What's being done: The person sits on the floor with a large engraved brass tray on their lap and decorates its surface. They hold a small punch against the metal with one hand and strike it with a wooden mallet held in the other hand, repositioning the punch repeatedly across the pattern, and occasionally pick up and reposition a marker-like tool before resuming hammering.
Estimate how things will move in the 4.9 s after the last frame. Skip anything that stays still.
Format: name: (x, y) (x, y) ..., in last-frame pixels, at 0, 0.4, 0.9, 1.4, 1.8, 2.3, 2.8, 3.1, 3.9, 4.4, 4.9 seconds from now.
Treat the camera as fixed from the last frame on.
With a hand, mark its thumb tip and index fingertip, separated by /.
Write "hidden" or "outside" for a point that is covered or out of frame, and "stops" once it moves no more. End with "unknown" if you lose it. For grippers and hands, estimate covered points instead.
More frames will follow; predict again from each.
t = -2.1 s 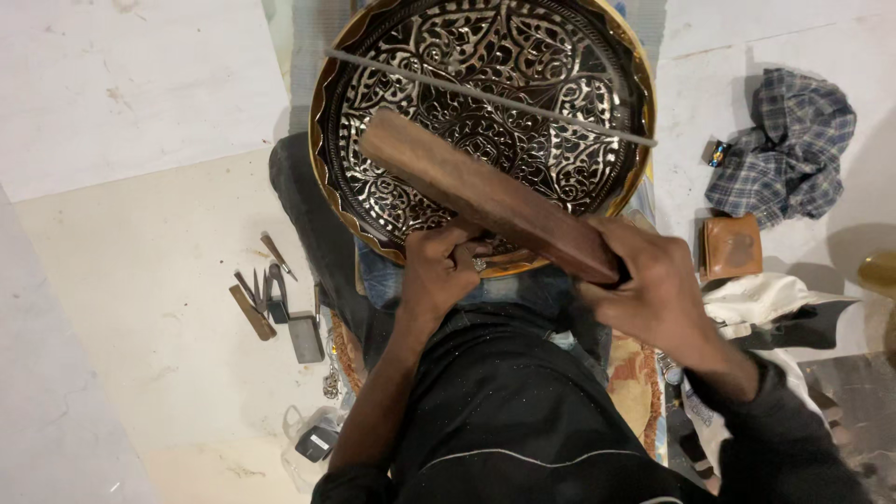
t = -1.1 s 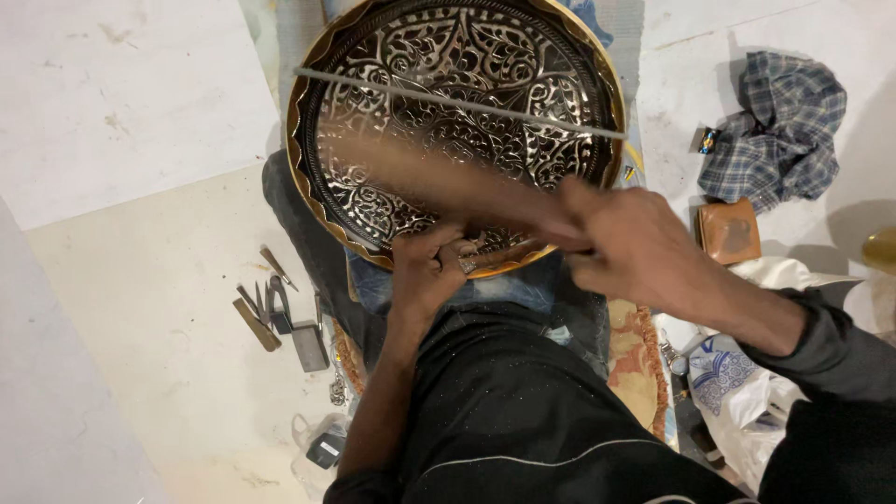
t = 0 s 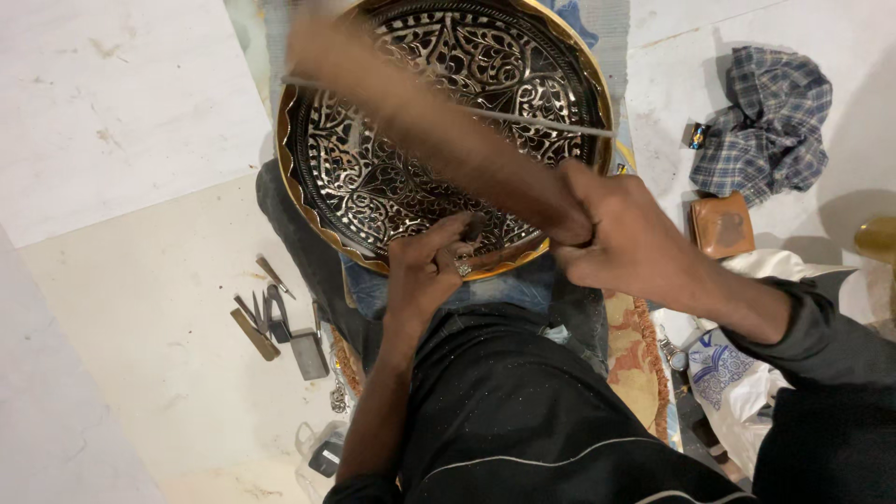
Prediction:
wooden mallet: (445, 140) (432, 187) (439, 194) (451, 192) (493, 150) (420, 126) (406, 149) (410, 113) (458, 99) (428, 163) (438, 192)
right hand: (565, 253)/(568, 208) (565, 245)/(574, 208) (572, 256)/(569, 214) (573, 263)/(574, 215) (528, 271)/(540, 230) (549, 234)/(549, 201) (553, 235)/(556, 191) (548, 230)/(554, 184) (557, 231)/(565, 186) (565, 235)/(567, 191) (569, 247)/(563, 200)

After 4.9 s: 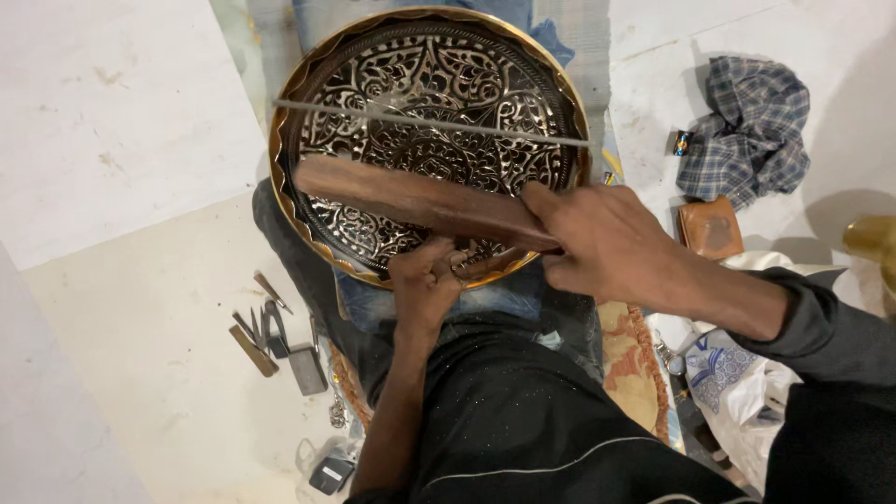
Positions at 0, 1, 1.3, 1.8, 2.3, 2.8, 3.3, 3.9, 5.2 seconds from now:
wooden mallet: (428, 204) (503, 185) (444, 174) (431, 200) (427, 201) (432, 206) (473, 113) (437, 214) hidden
small dark metal punch: (465, 236) (474, 240) (475, 242) (473, 245) (474, 243) (474, 240) (475, 238) hidden (262, 293)
left hand: (446, 259)/(461, 218) (458, 259)/(470, 224) (460, 257)/(472, 231) (457, 255)/(472, 229) (457, 257)/(469, 230) (456, 254)/(472, 228) (455, 255)/(468, 226) (455, 258)/(474, 230) (284, 277)/(260, 271)
right hand: (559, 254)/(551, 209) (541, 294)/(550, 259) (556, 264)/(545, 214) (571, 257)/(564, 210) (564, 255)/(558, 206) (571, 249)/(565, 204) (568, 243)/(569, 207) (571, 262)/(566, 212) (560, 255)/(570, 231)

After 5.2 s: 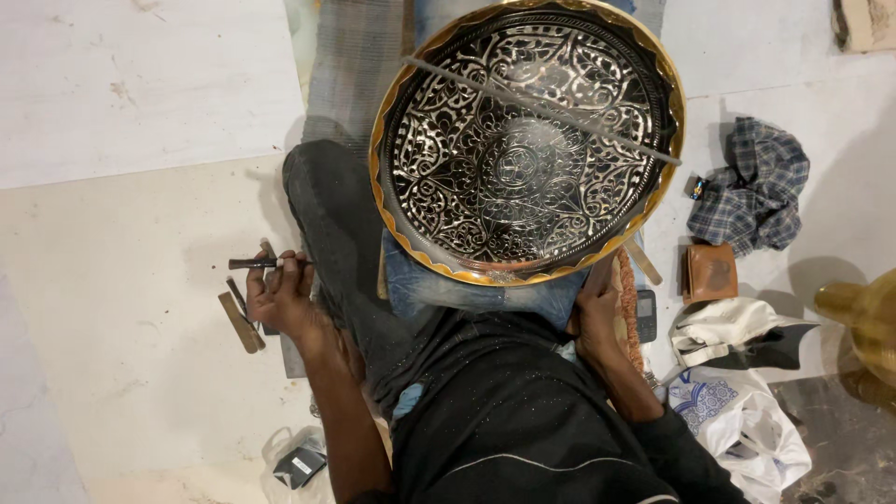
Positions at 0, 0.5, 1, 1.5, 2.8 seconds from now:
wooden mallet: hidden hidden (673, 263) (613, 245) (602, 257)
small dark metal punch: (260, 263) (435, 220) (489, 229) (520, 229) (503, 205)
left hand: (288, 251)/(262, 240) (462, 230)/(455, 215) (463, 233)/(497, 210) (486, 224)/(526, 212) (478, 202)/(521, 189)
right hand: (567, 274)/(577, 254) (564, 275)/(567, 253) (568, 287)/(574, 286) (581, 291)/(598, 281) (612, 301)/(630, 290)

